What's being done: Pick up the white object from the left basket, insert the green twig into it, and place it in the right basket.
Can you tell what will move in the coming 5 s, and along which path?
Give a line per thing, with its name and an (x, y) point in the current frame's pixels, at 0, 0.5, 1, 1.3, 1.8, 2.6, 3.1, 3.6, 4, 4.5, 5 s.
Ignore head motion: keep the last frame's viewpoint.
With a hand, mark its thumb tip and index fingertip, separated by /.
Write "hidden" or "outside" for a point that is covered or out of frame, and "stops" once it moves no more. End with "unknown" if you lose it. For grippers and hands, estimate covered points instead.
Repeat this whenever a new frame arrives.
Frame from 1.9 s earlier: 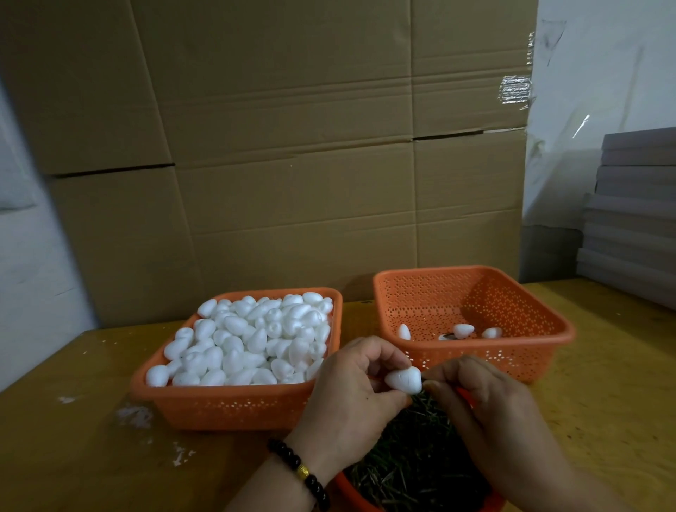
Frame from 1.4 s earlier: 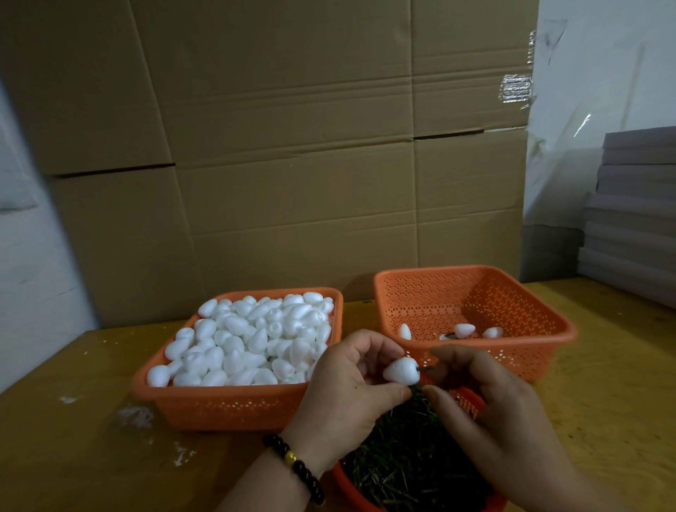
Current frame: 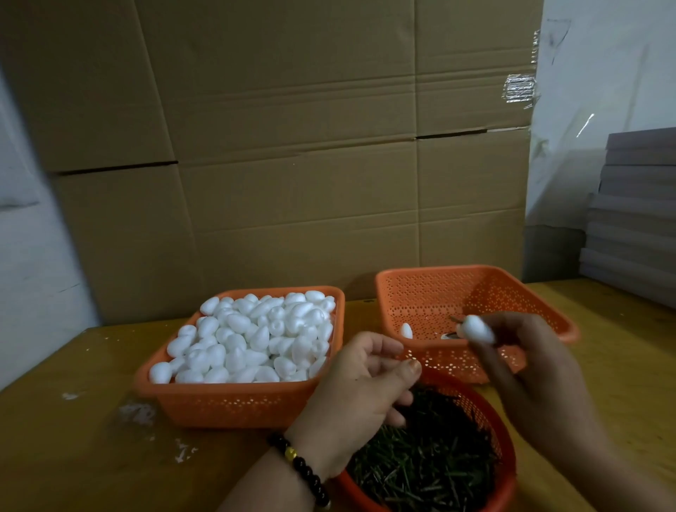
white foam bud: hidden hidden hidden (303, 357) (315, 335) (348, 327) (379, 343) (403, 352) (409, 359) (415, 365) (415, 366)
short green twig: hidden hidden hidden hidden hidden (411, 408) (418, 384) (432, 360) (434, 367) stops
left hand: (416, 364)/(407, 348) (334, 345)/(315, 336) (313, 343)/(309, 335) (300, 347)/(308, 329) (317, 333)/(328, 321) (353, 333)/(361, 314) (381, 351)/(389, 327) (410, 357)/(428, 353) (417, 366)/(422, 352) (422, 372)/(422, 355) (426, 373)/(424, 355)
right hand: (469, 344)/(475, 326) (518, 338)/(522, 318) (425, 465)/(397, 409) (429, 494)/(392, 442) (418, 459)/(395, 425) (418, 416)/(401, 405) (431, 395)/(418, 376) (450, 370)/(446, 366) (445, 373)/(443, 369) (444, 375)/(438, 372) (442, 375)/(438, 374)

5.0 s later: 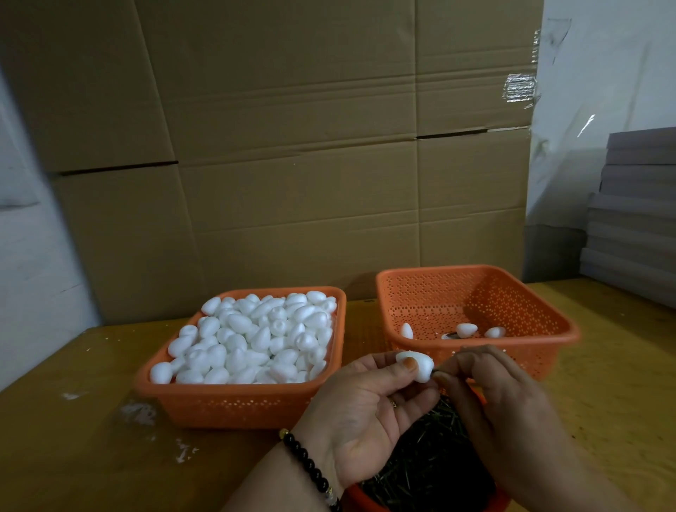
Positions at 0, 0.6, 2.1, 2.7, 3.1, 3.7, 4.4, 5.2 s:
white foam bud: (416, 366) (411, 362) (431, 379) (510, 320) hidden hidden hidden hidden
orange basket full of white foam buds: (248, 357) (248, 357) (248, 357) (248, 357) (248, 357) (256, 358) (273, 359) (279, 354)
left hand: (427, 374)/(425, 356) (421, 369)/(419, 352) (429, 390)/(436, 320) (401, 359)/(403, 344) (388, 355)/(375, 342) (342, 390)/(336, 388) (367, 386)/(362, 376) (360, 350)/(353, 347)
right hand: (443, 376)/(439, 375) (436, 391)/(440, 371) (425, 391)/(423, 365) (514, 340)/(517, 319) (502, 332)/(502, 313) (488, 363)/(473, 338) (482, 374)/(463, 360) (433, 444)/(417, 411)

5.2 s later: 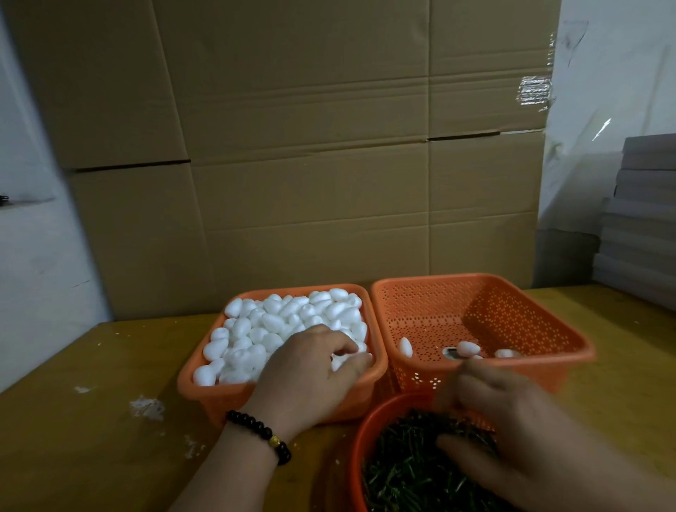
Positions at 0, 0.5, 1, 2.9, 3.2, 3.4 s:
left hand: (371, 352)/(363, 348) (284, 346)/(290, 324) (286, 351)/(297, 331) unknown

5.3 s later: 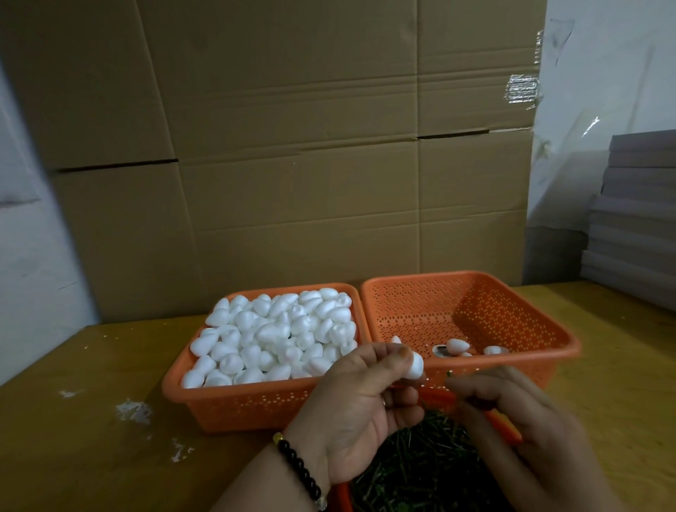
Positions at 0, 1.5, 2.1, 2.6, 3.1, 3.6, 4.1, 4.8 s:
white foam bud: hidden (420, 368) (423, 370) (431, 379) (433, 381) (430, 377) (424, 364) (440, 393)
short green twig: hidden (458, 363) (452, 376) (453, 387) (455, 387) (455, 378) (440, 356) (467, 395)

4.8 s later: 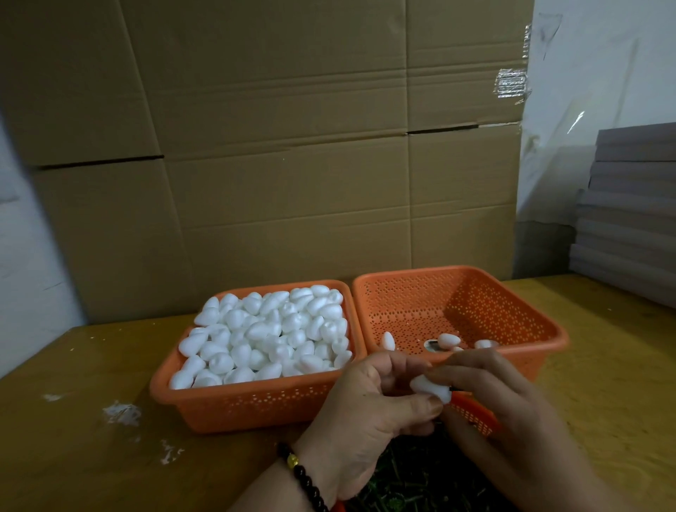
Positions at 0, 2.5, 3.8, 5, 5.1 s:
white foam bud: hidden (320, 340) (370, 322) (410, 375) (412, 379)
short green twig: hidden hidden (430, 387) (442, 378) (442, 383)
left hand: (440, 405)/(434, 368) (322, 335)/(333, 312) (369, 317)/(387, 304) (416, 387)/(420, 359) (418, 390)/(424, 363)
right hand: (440, 406)/(424, 374) (306, 483)/(295, 451) (450, 392)/(443, 382) (461, 377)/(451, 376) (459, 380)/(447, 375)

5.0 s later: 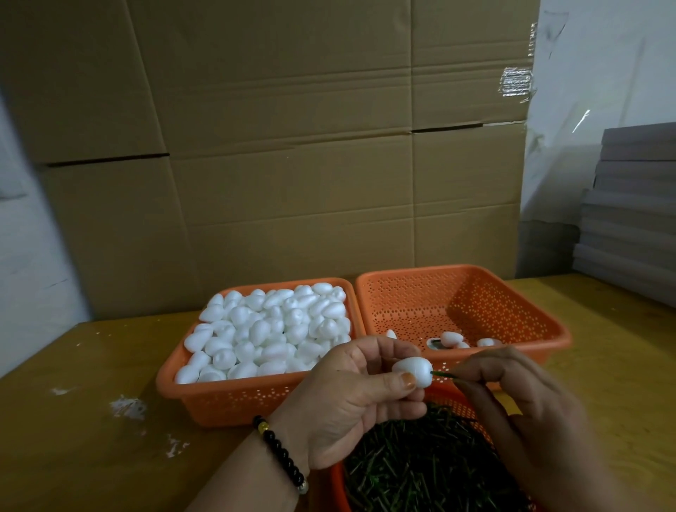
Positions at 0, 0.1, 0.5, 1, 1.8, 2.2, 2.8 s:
white foam bud: (413, 372) (415, 375) (417, 377) (422, 382) (417, 378) (410, 353) (405, 335)
short green twig: (445, 375) (445, 379) (443, 381) (444, 385) (440, 378) (427, 348) (426, 327)
left hand: (419, 384)/(423, 356) (421, 386)/(427, 360) (427, 389)/(430, 363) (434, 394)/(439, 369) (426, 390)/(431, 366) (405, 348)/(428, 357) (395, 345)/(412, 321)
right hand: (464, 374)/(454, 373) (462, 376)/(449, 372) (459, 380)/(452, 377) (456, 382)/(449, 379) (451, 386)/(443, 371) (448, 398)/(450, 363) (442, 403)/(438, 355)

